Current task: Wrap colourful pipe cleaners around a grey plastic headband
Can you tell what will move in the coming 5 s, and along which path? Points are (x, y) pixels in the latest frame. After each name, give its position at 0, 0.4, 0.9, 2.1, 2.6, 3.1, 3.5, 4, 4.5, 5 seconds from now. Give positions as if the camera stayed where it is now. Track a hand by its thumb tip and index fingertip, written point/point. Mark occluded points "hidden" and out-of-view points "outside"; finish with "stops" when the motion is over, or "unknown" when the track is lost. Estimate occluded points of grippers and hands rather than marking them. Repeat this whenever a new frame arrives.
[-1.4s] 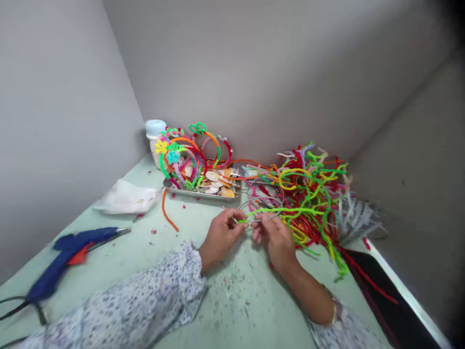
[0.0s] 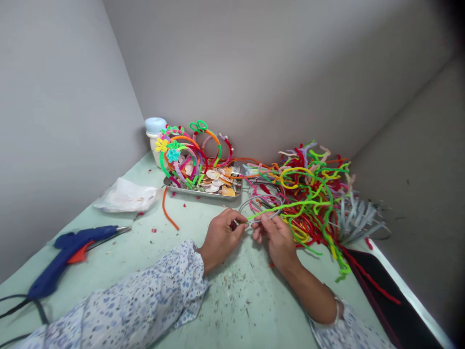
lime green pipe cleaner: (285, 207) (285, 206) (285, 204) (282, 200) (277, 200) (278, 200) (276, 201) (277, 200) (279, 199) (276, 194)
left hand: (245, 224)/(247, 224) (245, 224)/(248, 223) (244, 224)/(249, 222) (246, 224)/(248, 224) (246, 225)/(247, 226) (247, 224)/(249, 228) (248, 224)/(250, 229) (245, 221)/(249, 226) (244, 219)/(248, 223) (241, 214)/(244, 221)

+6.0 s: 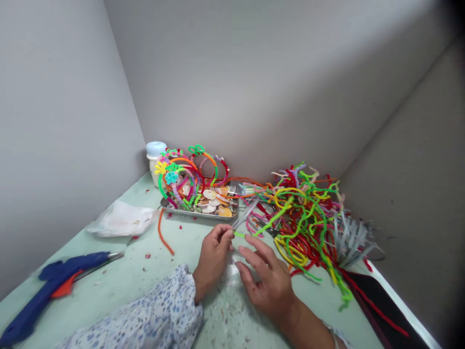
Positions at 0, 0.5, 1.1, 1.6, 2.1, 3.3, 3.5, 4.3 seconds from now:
grey plastic headband: (246, 213) (252, 225) (256, 225) (258, 226) (260, 228) (262, 234) (263, 234) (265, 238)
lime green pipe cleaner: (267, 225) (282, 243) (286, 247) (281, 239) (287, 241) (292, 255) (291, 252) (291, 257)
left hand: (233, 231)/(233, 232) (241, 236)/(241, 239) (243, 240)/(244, 240) (243, 242)/(243, 245) (242, 243)/(242, 247) (250, 250)/(245, 259) (250, 251)/(246, 257) (248, 250)/(246, 250)
right hand: (242, 266)/(238, 251) (249, 246)/(243, 243) (249, 247)/(245, 245) (249, 247)/(245, 244) (249, 250)/(242, 246) (255, 243)/(250, 249) (256, 243)/(250, 249) (256, 242)/(250, 243)

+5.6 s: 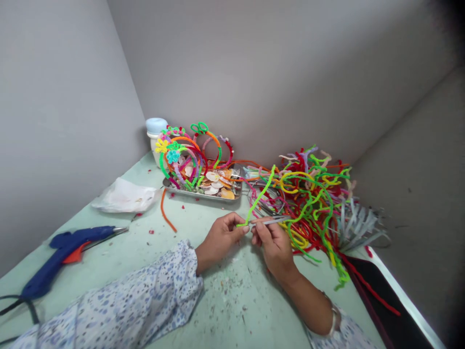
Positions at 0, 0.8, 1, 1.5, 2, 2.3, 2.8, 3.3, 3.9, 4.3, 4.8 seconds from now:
left hand: (252, 228)/(245, 230) (255, 229)/(249, 228) (254, 228)/(252, 226) (252, 226)/(250, 232) (251, 226)/(248, 231) (249, 226)/(246, 232) (247, 228)/(245, 235) (246, 230)/(245, 236) (247, 228)/(252, 230) (244, 230)/(249, 236) (245, 230)/(251, 239)
right hand: (259, 223)/(251, 225) (264, 223)/(256, 223) (268, 221)/(261, 223) (266, 221)/(259, 222) (262, 223)/(256, 223) (260, 223)/(254, 224) stops

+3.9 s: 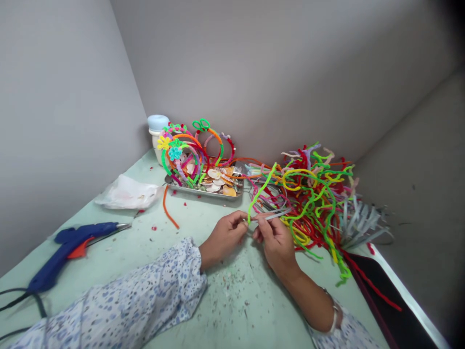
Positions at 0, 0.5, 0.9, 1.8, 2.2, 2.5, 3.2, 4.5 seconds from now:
lime green pipe cleaner: (260, 191) (258, 190) (258, 192) (262, 191) (257, 190) (254, 193) (253, 196) (256, 201)

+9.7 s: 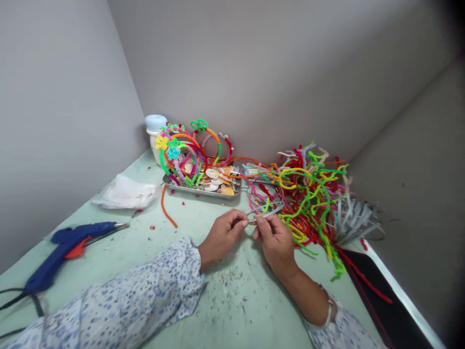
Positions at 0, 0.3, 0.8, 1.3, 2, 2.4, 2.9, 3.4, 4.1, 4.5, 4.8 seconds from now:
grey plastic headband: (267, 212) (267, 212) (266, 212) (267, 213) (267, 214) (264, 211) (254, 197) (259, 198) (260, 199) (264, 206) (268, 212)
lime green pipe cleaner: (265, 207) (266, 207) (266, 207) (265, 209) (267, 210) (264, 210) (258, 210) (266, 213) (286, 227) (289, 247) (292, 256)
left hand: (247, 222)/(249, 225) (247, 222)/(248, 227) (247, 220)/(249, 225) (247, 220)/(248, 229) (247, 221)/(247, 228) (246, 217)/(247, 223) (241, 209)/(240, 217) (243, 209)/(243, 216) (244, 210)/(243, 219) (248, 217)/(246, 224) (251, 221)/(249, 229)
right hand: (260, 218)/(256, 226) (259, 219)/(255, 223) (260, 217)/(257, 225) (260, 219)/(255, 223) (266, 217)/(260, 224) (262, 217)/(254, 222) (254, 217)/(248, 223) (248, 226)/(247, 217) (250, 227)/(247, 212) (256, 218)/(252, 218) (258, 217)/(255, 221)

